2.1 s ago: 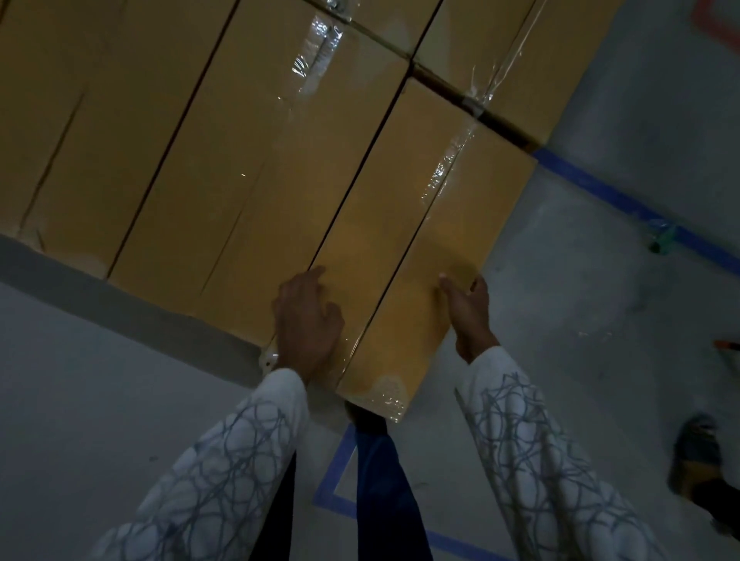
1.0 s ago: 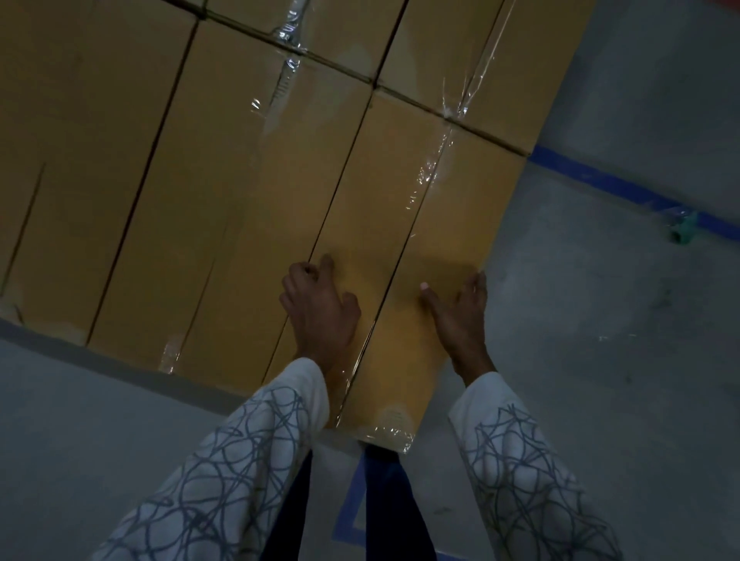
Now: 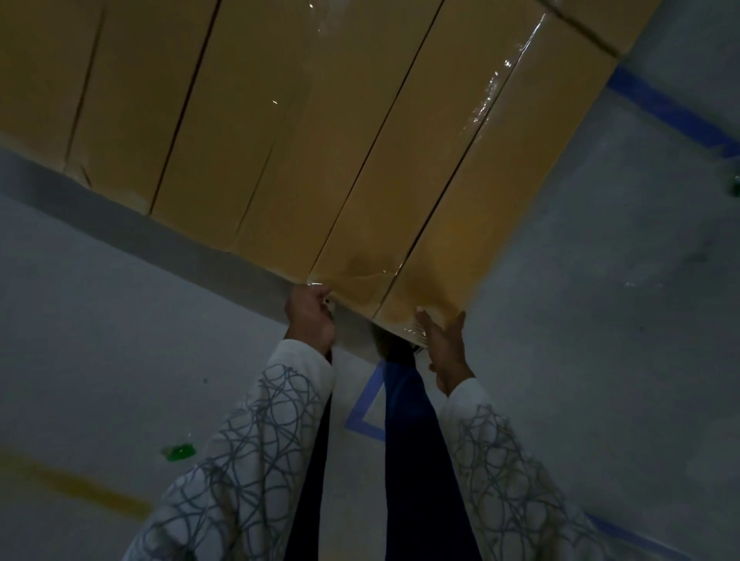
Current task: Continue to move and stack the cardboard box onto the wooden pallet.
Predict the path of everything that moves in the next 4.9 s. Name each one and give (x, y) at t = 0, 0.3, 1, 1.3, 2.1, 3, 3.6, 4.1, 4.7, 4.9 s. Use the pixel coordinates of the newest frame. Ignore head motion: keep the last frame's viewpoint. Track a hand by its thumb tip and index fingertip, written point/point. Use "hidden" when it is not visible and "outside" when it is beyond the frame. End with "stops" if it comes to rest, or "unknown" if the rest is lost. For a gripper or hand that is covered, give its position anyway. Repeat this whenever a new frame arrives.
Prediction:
taped brown cardboard box: (462, 162) (447, 184) stops
left hand: (331, 296)/(332, 285) (337, 338)/(332, 316) outside outside outside unknown
right hand: (414, 303)/(458, 304) (418, 333)/(452, 300) outside outside unknown

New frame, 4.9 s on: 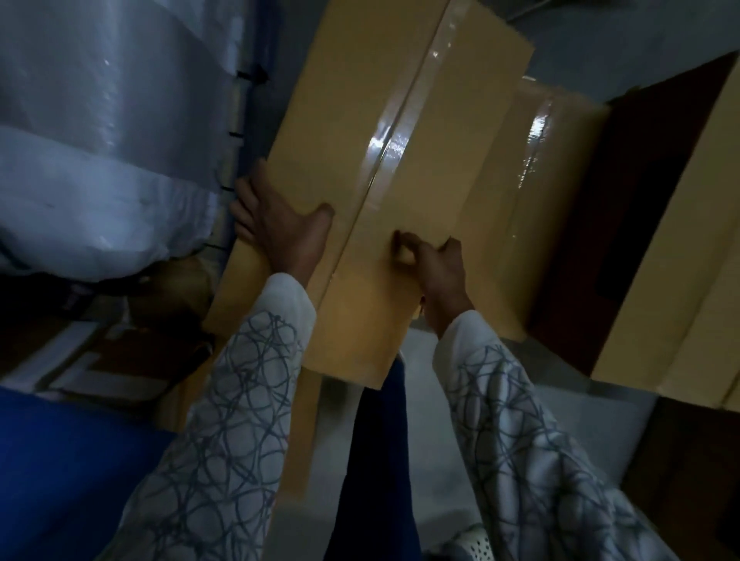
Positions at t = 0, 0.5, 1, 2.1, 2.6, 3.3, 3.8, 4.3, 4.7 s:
taped brown cardboard box: (370, 185) (518, 394) outside outside outside outside outside outside outside
left hand: (328, 210)/(267, 164) outside/(593, 496) unknown
right hand: (397, 229)/(423, 230) outside outside outside outside outside outside outside outside

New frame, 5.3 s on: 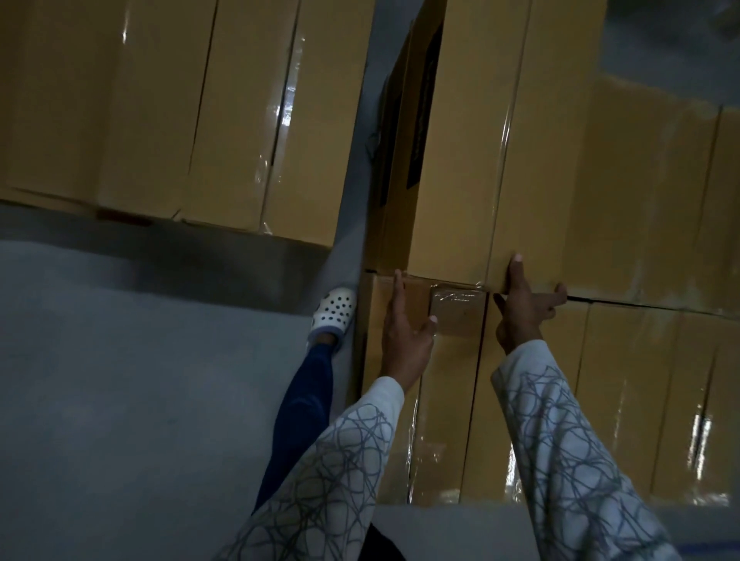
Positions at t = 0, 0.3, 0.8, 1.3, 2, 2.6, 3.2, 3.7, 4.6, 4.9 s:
taped brown cardboard box: (280, 110) (280, 110) (280, 110) (280, 110) (280, 110) (280, 110) (294, 95) (293, 95) (29, 512) outside
left hand: (433, 318)/(397, 267) (432, 329)/(398, 273) (433, 345)/(393, 284) outside outside (134, 216)/(138, 191) (240, 128)/(204, 98) (226, 117)/(211, 92) outside outside
right hand: (513, 254)/(553, 282) (517, 259)/(554, 282) (508, 288)/(550, 298) outside outside (211, 235)/(239, 215) (318, 140)/(364, 121) (317, 97)/(357, 120) outside outside

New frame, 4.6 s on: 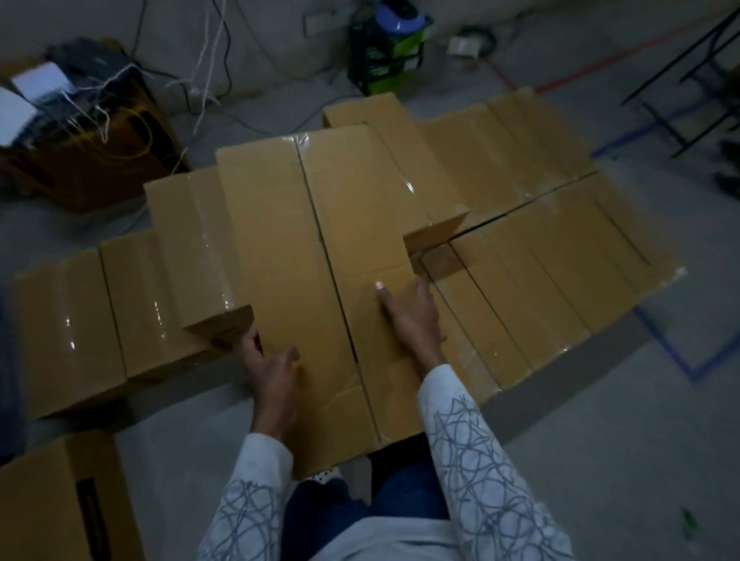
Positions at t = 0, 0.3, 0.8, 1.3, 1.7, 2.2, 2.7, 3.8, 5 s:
taped brown cardboard box: (333, 289) (440, 343) (503, 338) (498, 340) (483, 321) (475, 311) (476, 308) (473, 301) (473, 301)
left hand: (293, 348)/(258, 321) (419, 411)/(388, 375) (503, 385)/(482, 363) (492, 353)/(461, 340) (478, 332)/(452, 318) (466, 322)/(436, 310) (469, 322)/(434, 311) (498, 394)/(458, 381) (160, 278)/(148, 274)
right hand: (377, 281)/(411, 272) (493, 326)/(515, 317) (544, 322)/(549, 316) (525, 308)/(527, 302) (512, 289)/(520, 280) (505, 281)/(515, 273) (498, 285)/(518, 270) (514, 389)/(506, 347) (204, 246)/(222, 228)

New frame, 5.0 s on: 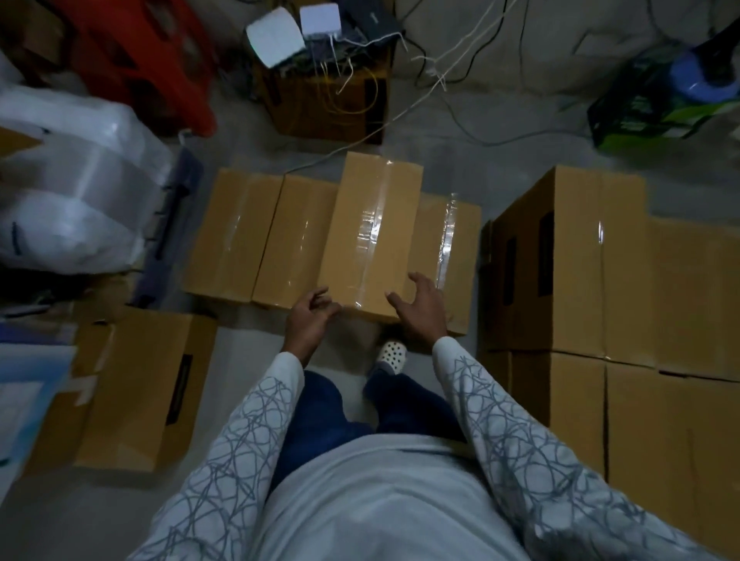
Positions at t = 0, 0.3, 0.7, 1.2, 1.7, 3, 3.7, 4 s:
taped brown cardboard box: (370, 235) (370, 235) (370, 235) (371, 236) (419, 278) outside outside outside
left hand: (341, 305)/(331, 290) (344, 255)/(334, 243) (344, 235)/(330, 225) (350, 236)/(337, 228) (376, 272)/(365, 230) outside outside outside
right hand: (388, 292)/(409, 275) (381, 251)/(404, 243) (384, 236)/(405, 237) (389, 227)/(413, 242) (444, 299)/(475, 329) outside outside outside

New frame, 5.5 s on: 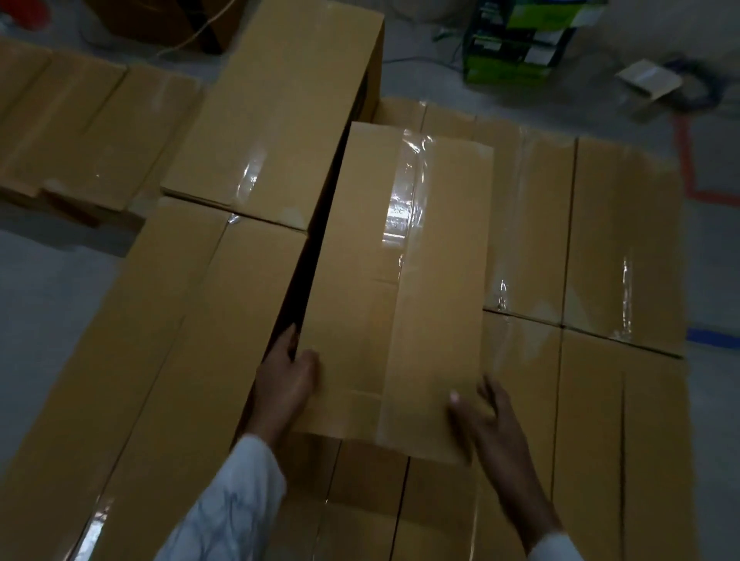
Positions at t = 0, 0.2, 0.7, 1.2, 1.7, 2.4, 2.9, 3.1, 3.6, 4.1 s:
taped brown cardboard box: (399, 283) (396, 284) (407, 191) (412, 153) (409, 160) (404, 168) stops
left hand: (312, 351)/(297, 325) (309, 408)/(300, 391) (330, 318)/(301, 286) (303, 238)/(316, 209) (312, 230)/(317, 210) (314, 254)/(312, 218) (316, 261)/(298, 206) (313, 256)/(300, 207) (309, 261)/(311, 221) (310, 270)/(311, 219)
right hand: (457, 396)/(489, 368) (423, 455)/(463, 426) (444, 326)/(489, 309) (449, 247)/(494, 239) (440, 245)/(479, 242) (436, 253)/(475, 253) (434, 260)/(472, 260) (438, 248)/(467, 261) (432, 250)/(464, 261) (431, 259)/(466, 264)

